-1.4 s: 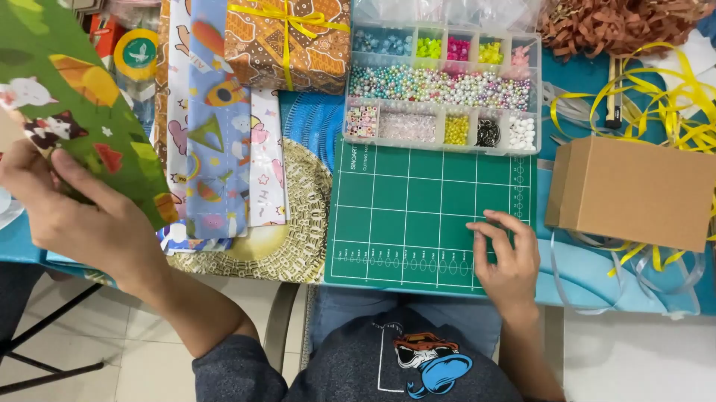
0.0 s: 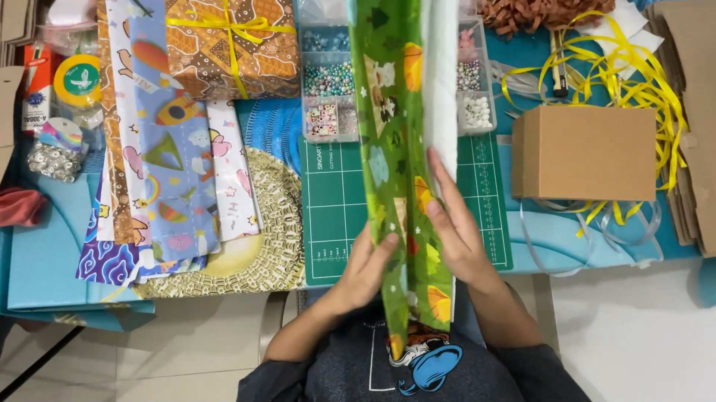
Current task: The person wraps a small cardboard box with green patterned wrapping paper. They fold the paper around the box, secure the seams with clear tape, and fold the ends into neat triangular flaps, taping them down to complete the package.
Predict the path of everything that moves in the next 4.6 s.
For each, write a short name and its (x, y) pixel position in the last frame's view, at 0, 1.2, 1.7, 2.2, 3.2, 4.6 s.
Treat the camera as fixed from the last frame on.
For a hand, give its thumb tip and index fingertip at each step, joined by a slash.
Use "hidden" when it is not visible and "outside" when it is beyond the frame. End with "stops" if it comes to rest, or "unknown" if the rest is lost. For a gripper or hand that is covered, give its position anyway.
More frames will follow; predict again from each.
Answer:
green patterned wrapping paper: (405, 168) (413, 183) (403, 187) (395, 183) (399, 169) (400, 171)
left hand: (394, 236)/(403, 207) (320, 206)/(326, 164) (288, 219)/(307, 189) (311, 216)/(329, 210) (285, 230)/(302, 218) (304, 224)/(293, 196)
right hand: (439, 204)/(434, 155) (471, 203)/(479, 157) (481, 198)/(470, 174) (499, 210)/(479, 192) (492, 215)/(484, 227) (649, 192)/(672, 185)

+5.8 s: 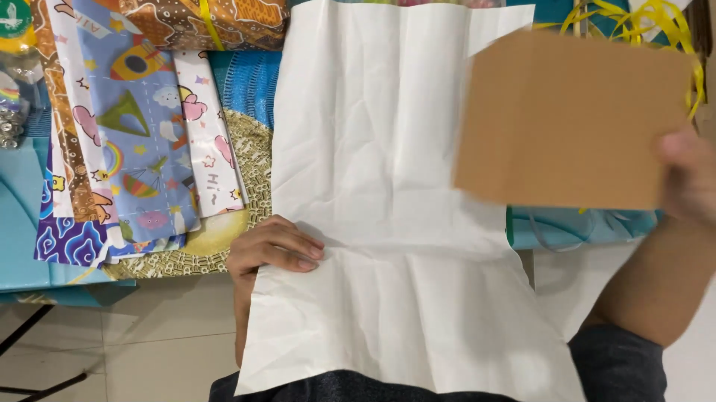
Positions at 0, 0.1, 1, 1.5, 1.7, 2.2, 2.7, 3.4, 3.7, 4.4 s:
green patterned wrapping paper: (392, 218) (385, 223) (384, 196) (390, 164) (385, 155) (389, 153) (391, 153) (393, 161) (395, 161) (399, 168)
small brown cardboard box: (573, 119) (491, 144) (402, 184) hidden hidden hidden hidden hidden hidden hidden
left hand: (292, 278)/(308, 269) (294, 277)/(308, 267) (285, 229)/(283, 229) (263, 206)/(248, 243) (258, 200)/(250, 237) (429, 282)/(403, 212) (441, 274)/(432, 186) (441, 288)/(437, 199) (444, 285)/(416, 182) (437, 279)/(417, 170)
right hand: (661, 138)/(628, 89) (570, 150)/(555, 95) (500, 195)/(484, 158) (527, 204)/(527, 217) (506, 194)/(524, 228) (501, 202)/(517, 228) (457, 155)/(459, 123) (396, 141)/(406, 147) (395, 148)/(405, 157) (475, 129)/(492, 133)

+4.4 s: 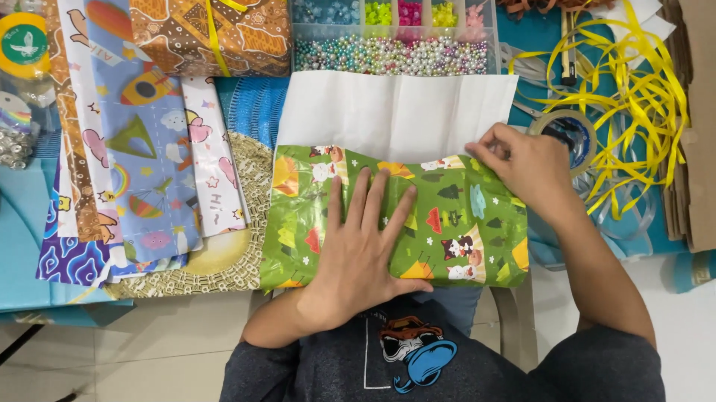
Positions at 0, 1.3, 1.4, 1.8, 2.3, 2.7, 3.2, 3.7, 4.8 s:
green patterned wrapping paper: (397, 184) (378, 181) (378, 180) (386, 184) (389, 189) (390, 194) (386, 187) (393, 181) (390, 209)
left hand: (435, 293)/(414, 186) (268, 160)/(277, 158) (254, 158)/(267, 167) (308, 229)/(278, 192) (428, 287)/(400, 178) (426, 293)/(410, 180) (438, 304)/(410, 178) (439, 298)/(412, 175) (434, 291)/(407, 176)
right hand: (470, 147)/(487, 151) (407, 285)/(388, 197) (409, 284)/(390, 198) (409, 287)/(389, 199) (521, 218)/(562, 182) (515, 234)/(533, 178) (490, 236)/(503, 194) (430, 285)/(415, 177) (393, 156)/(396, 148)

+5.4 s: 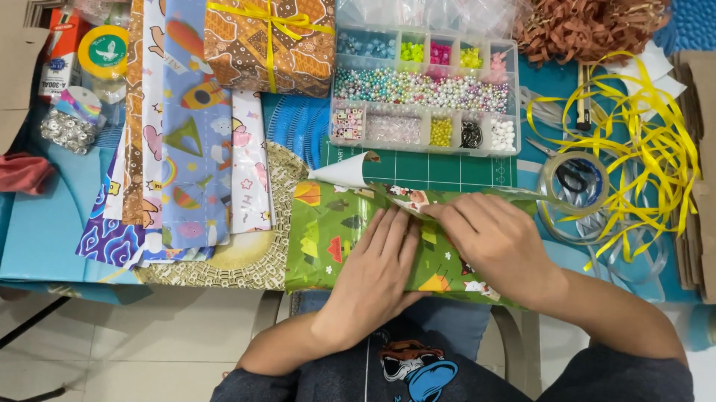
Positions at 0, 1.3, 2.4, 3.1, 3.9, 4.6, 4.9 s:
green patterned wrapping paper: (408, 229) (412, 239) (412, 237) (415, 238) (410, 212) (416, 215) (416, 215)
left hand: (433, 293)/(416, 222) (352, 170)/(354, 188) (318, 182)/(328, 178) (313, 182)/(327, 177) (303, 168)/(299, 159) (416, 321)/(417, 208) (419, 307)/(427, 189)
right hand: (436, 216)/(431, 209) (386, 290)/(416, 233) (402, 287)/(417, 233) (397, 287)/(416, 231) (427, 128)/(429, 110) (429, 136)/(436, 113) (427, 137)/(439, 124)

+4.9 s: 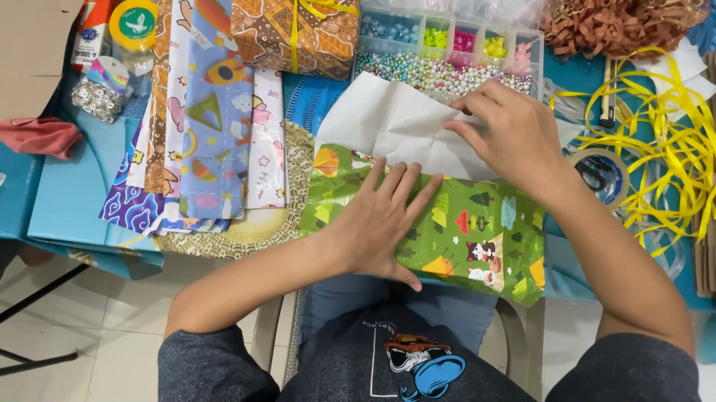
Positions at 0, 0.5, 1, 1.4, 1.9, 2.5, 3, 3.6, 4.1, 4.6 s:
green patterned wrapping paper: (427, 201) (423, 219) (429, 219) (435, 218) (434, 224) (434, 229) (437, 228) (419, 226) (424, 226) (426, 226)
left hand: (424, 293)/(440, 175) (428, 289)/(432, 187) (418, 276)/(417, 215) (421, 264)/(438, 229) (451, 282)/(439, 221) (452, 282)/(439, 220) (455, 281)/(430, 227) (286, 171)/(365, 137) (314, 171)/(311, 174) (300, 189)/(338, 152)
right hand: (444, 124)/(457, 111) (444, 187)/(462, 196) (439, 216)/(445, 217) (447, 227)/(443, 224) (449, 260)/(441, 241) (531, 203)/(540, 191) (619, 201)/(594, 195) (405, 273)/(419, 217) (408, 275)/(419, 220) (411, 273)/(420, 220)

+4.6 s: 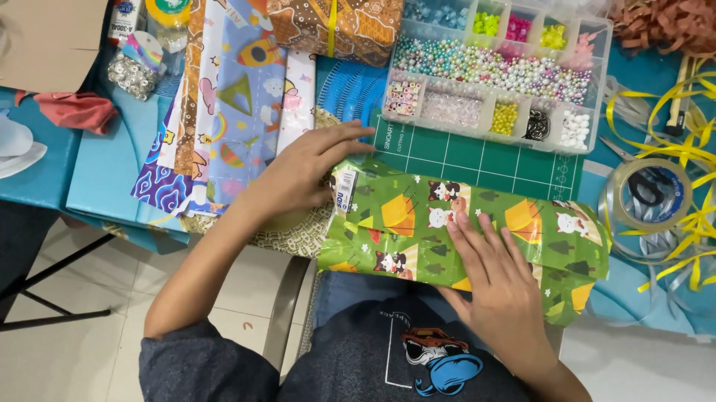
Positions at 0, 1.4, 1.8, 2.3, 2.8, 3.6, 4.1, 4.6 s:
green patterned wrapping paper: (456, 234) (458, 228) (461, 229) (456, 233) (462, 230) (471, 221) (469, 227) (470, 232)
roll of clear tape: (652, 194) (652, 194) (652, 194) (652, 194) (652, 194) (653, 192) outside (487, 233)
left hand: (327, 184)/(370, 149) (284, 105)/(287, 94) (411, 266)/(413, 237) (466, 289)/(470, 221) (478, 284)/(475, 226) (489, 286)/(493, 221) (487, 273)/(493, 217) (498, 311)/(505, 215)
right hand: (436, 280)/(451, 228) (440, 275)/(453, 223) (444, 276)/(456, 224) (447, 281)/(464, 233) (505, 242)/(505, 222) (632, 218)/(642, 212) outside (486, 287)/(507, 279)

